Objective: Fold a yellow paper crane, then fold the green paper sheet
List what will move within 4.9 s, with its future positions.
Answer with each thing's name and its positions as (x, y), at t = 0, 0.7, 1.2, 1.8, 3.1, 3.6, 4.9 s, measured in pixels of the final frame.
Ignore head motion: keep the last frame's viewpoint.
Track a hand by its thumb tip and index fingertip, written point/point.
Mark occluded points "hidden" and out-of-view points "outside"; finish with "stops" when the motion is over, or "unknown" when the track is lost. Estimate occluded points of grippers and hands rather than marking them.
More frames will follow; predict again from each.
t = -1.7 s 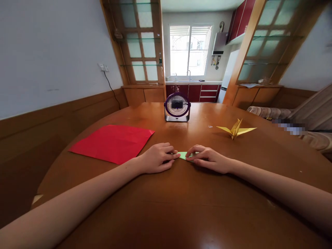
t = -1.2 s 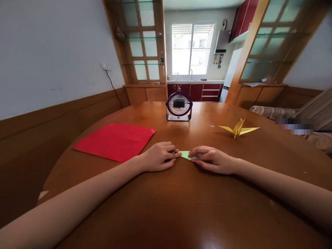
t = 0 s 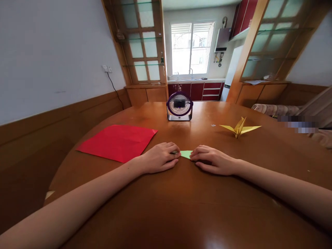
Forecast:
left hand: (178, 161)/(181, 159) (172, 155)/(174, 158) (171, 153)/(170, 157) (172, 152)/(178, 151) (182, 165)/(186, 158) (182, 165)/(185, 158) (179, 161)/(185, 158)
right hand: (198, 165)/(189, 162) (197, 168)/(185, 159) (198, 167)/(187, 161) (199, 165)/(190, 163) (204, 156)/(206, 162) (204, 155)/(207, 162) (195, 168)/(187, 162)

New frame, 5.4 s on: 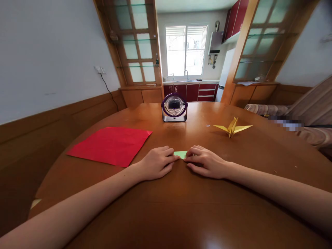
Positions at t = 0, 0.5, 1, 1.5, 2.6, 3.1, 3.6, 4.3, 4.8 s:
green folded paper: (182, 154) (184, 154) (185, 154) (185, 156) (185, 161) (186, 155) (205, 138) (212, 135) (219, 136)
left hand: (173, 162)/(180, 160) (173, 162)/(180, 159) (172, 155)/(176, 151) (170, 155)/(173, 155) (172, 154)/(173, 156) (171, 150)/(176, 144) (178, 152)/(184, 149) (208, 145)/(209, 142) (213, 143)/(216, 142)
right hand: (189, 167)/(183, 164) (190, 162)/(192, 168) (194, 151)/(188, 150) (195, 151)/(189, 148) (191, 159)/(192, 161) (192, 153)/(195, 156) (210, 137)/(214, 140) (231, 119)/(238, 128) (235, 123)/(237, 127)

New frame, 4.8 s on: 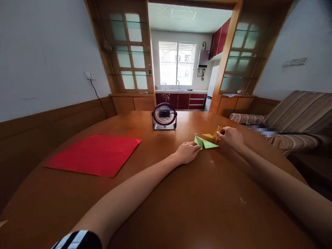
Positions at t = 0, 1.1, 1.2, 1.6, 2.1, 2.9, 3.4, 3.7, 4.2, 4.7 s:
green folded paper: (204, 144) (210, 143) stops
yellow paper crane: (216, 136) (216, 139) (216, 140) (216, 139) (219, 138) (220, 137) (220, 138) stops
left hand: (199, 151)/(202, 149) (205, 149)/(207, 147) (205, 148)/(206, 146) (202, 146)/(201, 146) (206, 150)/(204, 149) (205, 150)/(207, 146) (206, 149)/(206, 143) (206, 149)/(206, 143) (206, 148)/(205, 144) (197, 128)/(198, 128)
right hand: (218, 132)/(220, 136) (216, 133)/(221, 139) (216, 131)/(221, 138) (220, 128)/(222, 136) (225, 128)/(225, 133) (223, 128)/(226, 135) (224, 129)/(227, 135) (225, 130)/(227, 135) (225, 125)/(229, 134) (232, 119)/(230, 127)

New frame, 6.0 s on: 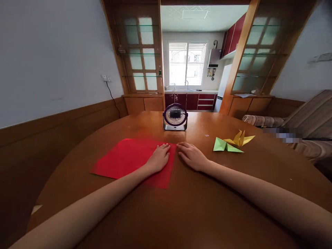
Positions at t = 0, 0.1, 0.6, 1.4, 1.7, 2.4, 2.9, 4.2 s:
red paper sheet: (137, 160) (140, 161) (141, 162) (144, 163) (144, 163) (159, 164) (160, 164) (166, 160)
left hand: (169, 152)/(171, 147) (170, 152)/(172, 146) (170, 154)/(168, 146) (132, 146)/(123, 141) (156, 154)/(155, 146) (158, 151)/(150, 143) (150, 148)/(141, 140) (168, 161)/(171, 155)
right hand: (180, 153)/(176, 148) (179, 154)/(175, 146) (175, 159)/(175, 148) (175, 160)/(175, 148) (176, 159)/(175, 146) (175, 166)/(178, 150) (177, 167)/(179, 150) (190, 158)/(187, 158)

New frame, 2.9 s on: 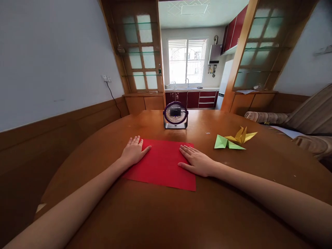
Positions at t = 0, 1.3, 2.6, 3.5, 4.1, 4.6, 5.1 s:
red paper sheet: (161, 163) (167, 159) (167, 159) (165, 146) (168, 143) (174, 143) (171, 141)
left hand: (151, 147)/(142, 140) (169, 160)/(172, 154) (164, 159)/(169, 154) (158, 154)/(170, 144) (168, 161)/(175, 149) (161, 142)/(165, 140) (160, 141)/(164, 141)
right hand: (178, 165)/(180, 149) (191, 156)/(187, 156) (196, 159)/(192, 158) (196, 144)/(197, 146) (199, 140)/(199, 144) (199, 142)/(193, 140) (194, 146)/(190, 146)

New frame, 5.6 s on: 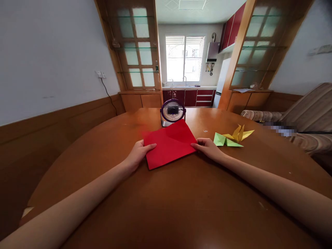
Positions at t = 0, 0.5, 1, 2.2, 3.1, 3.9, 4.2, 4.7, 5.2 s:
red paper sheet: (169, 145) (170, 150) (168, 154) (173, 166) (175, 170) (175, 170) (175, 170) (175, 170) (178, 170)
left hand: (159, 144)/(157, 142) (157, 150)/(153, 134) (164, 150)/(163, 142) (175, 149)/(180, 146) (182, 148)/(180, 151) stops
right hand: (191, 145)/(193, 147) (191, 151)/(189, 134) (189, 154)/(182, 149) (191, 142)/(189, 140) (192, 142)/(191, 142) stops

